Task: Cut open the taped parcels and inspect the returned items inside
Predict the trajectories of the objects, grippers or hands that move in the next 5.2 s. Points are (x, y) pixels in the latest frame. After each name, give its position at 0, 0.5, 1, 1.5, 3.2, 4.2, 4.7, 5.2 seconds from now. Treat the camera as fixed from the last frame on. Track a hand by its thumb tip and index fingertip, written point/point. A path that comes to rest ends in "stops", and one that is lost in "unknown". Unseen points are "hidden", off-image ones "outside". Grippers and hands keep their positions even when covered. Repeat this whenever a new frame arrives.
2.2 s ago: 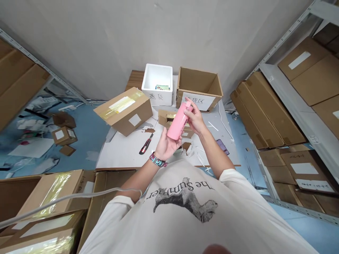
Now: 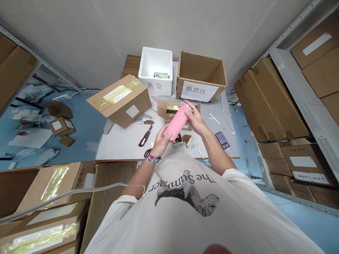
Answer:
pink bottle: (178, 123) (182, 131) (177, 139) (176, 141) hidden hidden hidden hidden
small brown product box: (179, 140) (176, 141) (176, 142) (177, 143) (207, 84) (197, 78) stops
open cardboard box with flaps: (174, 112) (174, 112) (174, 112) (174, 112) (174, 112) (180, 115) (195, 127) (251, 190)
left hand: (171, 131)/(173, 124) (178, 146)/(174, 131) (175, 145)/(176, 136) (177, 145)/(176, 137) (208, 82)/(208, 79) unknown
right hand: (184, 110)/(181, 103) (184, 128)/(188, 119) (176, 144)/(176, 136) (177, 146)/(175, 132) (206, 87)/(206, 85) (184, 128)/(186, 127) (198, 144)/(201, 142) (244, 210)/(246, 208)

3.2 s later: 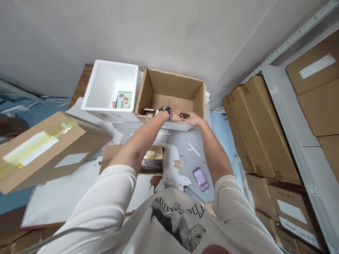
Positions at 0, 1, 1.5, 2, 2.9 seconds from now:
small brown product box: (183, 116) (165, 116) stops
open cardboard box with flaps: (144, 159) (146, 159) (159, 184) outside hidden
right hand: (181, 120)/(182, 115) (151, 176)/(156, 171) (163, 208)/(169, 200) outside (141, 236)/(147, 212)

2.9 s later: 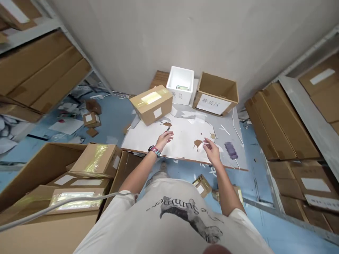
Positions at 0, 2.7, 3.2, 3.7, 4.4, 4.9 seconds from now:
yellow-taped cardboard parcel: (153, 104) (195, 126) (196, 127) (197, 128) (203, 119) (200, 129)
left hand: (173, 134)/(173, 133) (181, 122)/(179, 119) unknown
right hand: (203, 145)/(204, 139) (211, 132)/(211, 128) unknown

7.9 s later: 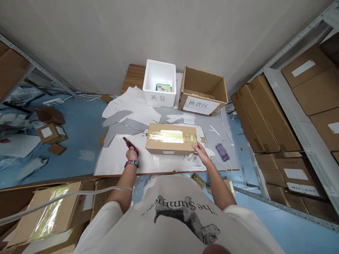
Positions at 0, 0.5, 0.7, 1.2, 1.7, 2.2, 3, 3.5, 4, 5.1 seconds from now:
red and black utility knife: (131, 145) (164, 148) (197, 138) (183, 135) (130, 152) (130, 148) (148, 135) (163, 130) (199, 135) (207, 137)
left hand: (136, 143)/(137, 146) (149, 137)/(150, 133) (151, 138)/(146, 128) (151, 141)/(147, 129) (150, 140)/(147, 129) (150, 141)/(147, 128) (157, 139)/(154, 126) stops
right hand: (193, 144)/(194, 140) (173, 137)/(174, 134) (195, 136)/(196, 135) (189, 134)/(191, 129) (161, 136)/(162, 134) (159, 134)/(160, 132) (171, 135)/(166, 133) (181, 136)/(174, 134) (210, 139)/(200, 135) (214, 145)/(204, 139)

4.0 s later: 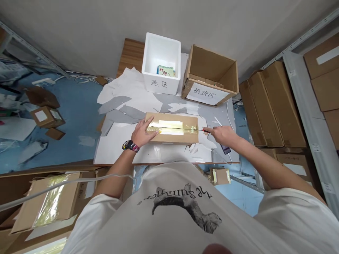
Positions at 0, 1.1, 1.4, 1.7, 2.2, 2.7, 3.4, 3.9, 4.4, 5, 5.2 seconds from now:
red and black utility knife: (207, 131) (209, 135) (222, 140) (211, 140) (204, 138) (202, 129) (197, 120) (197, 120) (210, 136) (205, 141) (216, 137)
left hand: (157, 131)/(152, 117) (158, 131)/(155, 117) (173, 128)/(173, 114) (184, 129)/(186, 117) (185, 129)/(187, 118) (184, 127)/(186, 119) (192, 142)/(193, 132) (189, 146)/(192, 131) (188, 147)/(193, 134) (188, 144)/(193, 131) (189, 143)/(193, 126)
right hand: (215, 133)/(204, 128) (218, 140)/(207, 132) (224, 146)/(220, 135) (211, 142)/(209, 133) (207, 143)/(205, 135) (203, 133)/(203, 126) (193, 127)/(195, 117) (195, 126)/(196, 119) (208, 140)/(207, 140) (206, 147)/(208, 146) (215, 140)/(213, 142)

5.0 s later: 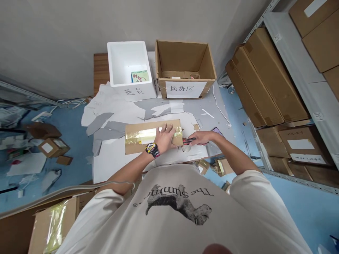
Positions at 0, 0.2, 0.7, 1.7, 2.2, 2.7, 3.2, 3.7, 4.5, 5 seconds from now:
yellow-taped cardboard parcel: (154, 136) (153, 134) (152, 138) (163, 140) (161, 138) (164, 136) stops
red and black utility knife: (189, 141) (197, 135) (105, 161) (77, 186) (69, 196) (42, 205) (74, 181) (70, 168) (113, 153) (101, 155)
left hand: (175, 147)/(177, 133) (175, 146)/(175, 128) (142, 140)/(141, 131) (122, 151)/(128, 144) (118, 157)/(126, 153) (115, 161)/(115, 150) (122, 154)/(127, 144) (115, 149)/(117, 140) (128, 151)/(126, 146) (142, 137)/(141, 134)
right hand: (189, 147)/(194, 145) (198, 138)/(199, 138) (153, 148)/(148, 142) (148, 145)/(148, 140) (147, 137)/(149, 136) (152, 134)/(149, 122) (149, 131)/(148, 124) (150, 131)/(150, 127) (175, 132)/(176, 125) (184, 127)/(187, 123)

